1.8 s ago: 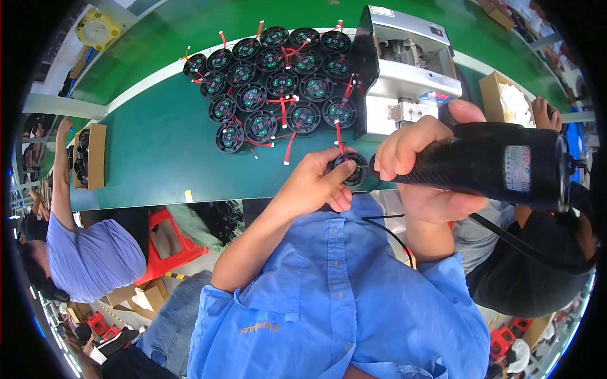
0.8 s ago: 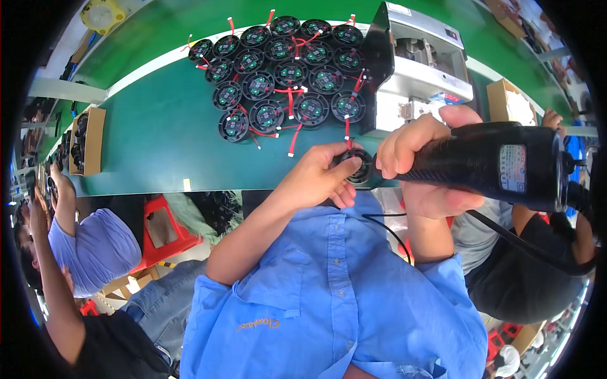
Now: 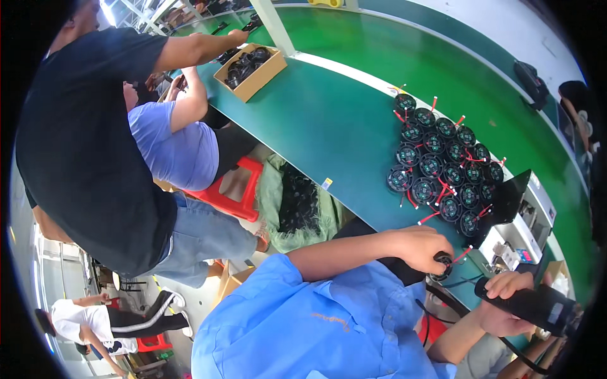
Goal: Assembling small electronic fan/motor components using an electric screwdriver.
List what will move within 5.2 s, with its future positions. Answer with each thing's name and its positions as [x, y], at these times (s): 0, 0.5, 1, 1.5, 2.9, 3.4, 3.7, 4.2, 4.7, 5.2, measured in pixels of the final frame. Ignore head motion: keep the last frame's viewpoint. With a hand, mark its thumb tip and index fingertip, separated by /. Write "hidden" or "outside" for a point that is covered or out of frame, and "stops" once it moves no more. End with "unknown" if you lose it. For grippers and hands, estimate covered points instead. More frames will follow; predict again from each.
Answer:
black electric screwdriver: [526, 303] [530, 301] [529, 298] [525, 303] [561, 305] [562, 269] [535, 313] [529, 297] [528, 293] [521, 282]
round black motor housing with red wire: [440, 265] [442, 260] [448, 255] [446, 261] [439, 253] [447, 256] [447, 263] stops
left hand: [442, 268]/[446, 259] [447, 257]/[452, 255] [451, 256]/[451, 243] [450, 259]/[452, 253] [443, 259]/[447, 252] [447, 257]/[451, 254] [448, 265]/[453, 258] stops
right hand: [530, 334]/[548, 266] [533, 326]/[546, 265] [531, 324]/[545, 265] [527, 328]/[542, 268] [554, 341]/[581, 267] [557, 295]/[566, 237] [522, 352]/[557, 264] [511, 337]/[542, 249] [512, 332]/[540, 245] [503, 322]/[524, 240]

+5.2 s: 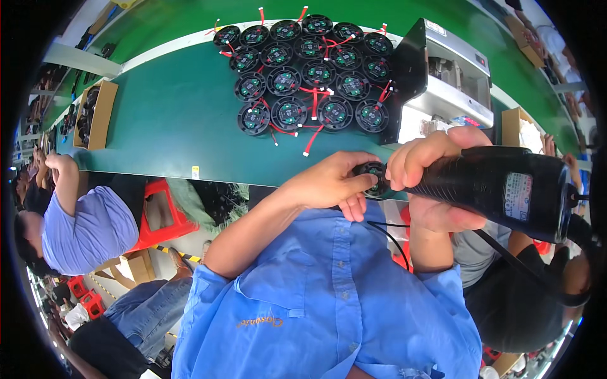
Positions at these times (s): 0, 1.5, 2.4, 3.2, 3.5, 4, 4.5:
black electric screwdriver: [484, 186] [521, 210] [507, 195] [511, 167] [512, 161] [492, 155] [504, 152]
round black motor housing with red wire: [372, 178] [358, 176] [222, 64] [213, 62] stops
left hand: [374, 179]/[379, 167] [360, 166]/[356, 157] [210, 57]/[216, 65] [298, 161]/[291, 177] [378, 197]/[367, 200] [372, 194]/[368, 193] [385, 199]/[376, 198]
right hand: [480, 250]/[460, 118] [524, 276]/[518, 141] [519, 236]/[500, 138] [504, 182]/[522, 125] [490, 177]/[504, 118] [455, 166]/[466, 118] [480, 167]/[475, 123]

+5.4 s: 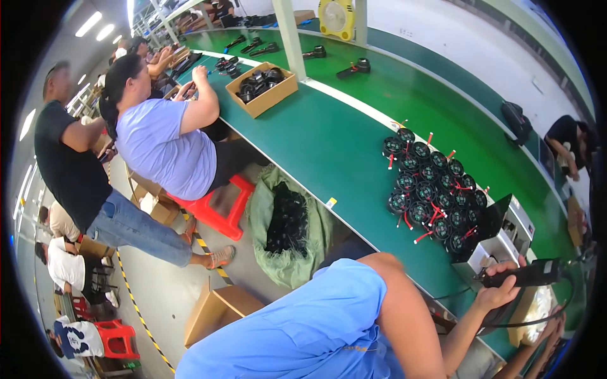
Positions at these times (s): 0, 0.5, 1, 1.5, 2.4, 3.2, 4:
black electric screwdriver: [524, 276] [523, 278] [522, 286] stops
right hand: [515, 278]/[521, 256] [511, 279]/[518, 259] [507, 286]/[515, 265] stops

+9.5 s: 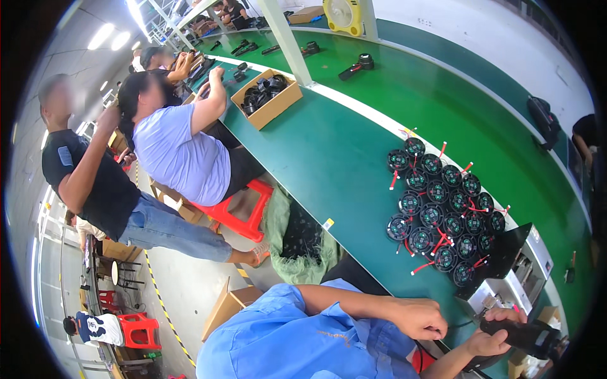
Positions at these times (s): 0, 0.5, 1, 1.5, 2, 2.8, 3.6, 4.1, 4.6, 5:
black electric screwdriver: [522, 335] [521, 335] [521, 335] [521, 335] [521, 336] [515, 331] outside outside [513, 366] [523, 367]
round black motor housing with red wire: [569, 275] [569, 275] [569, 275] [569, 275] [569, 275] [569, 275] [569, 275] [562, 242] [567, 248] [430, 310]

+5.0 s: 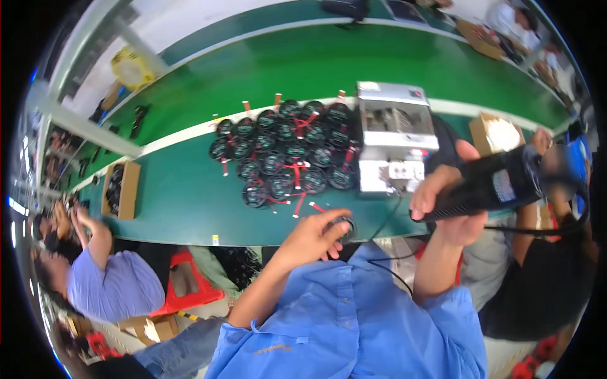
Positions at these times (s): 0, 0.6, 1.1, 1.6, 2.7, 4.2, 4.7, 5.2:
black electric screwdriver: [484, 188] [483, 149] [465, 157] [451, 198] [440, 190] [497, 168] [467, 158] [451, 215]
round black motor housing with red wire: [341, 228] [349, 222] [357, 217] [360, 218] [360, 218] [349, 229] [354, 223] [346, 237]
left hand: [346, 226]/[349, 216] [351, 220]/[355, 213] [358, 213]/[363, 207] [360, 214]/[366, 206] [361, 214]/[365, 207] [347, 224]/[358, 204] [347, 230]/[335, 213] [351, 244]/[355, 225]
right hand: [491, 217]/[459, 133] [500, 185]/[456, 97] [485, 185]/[440, 109] [468, 249]/[434, 140] [454, 232]/[418, 134] [527, 210]/[490, 114] [496, 182]/[442, 107] [480, 260]/[429, 153]

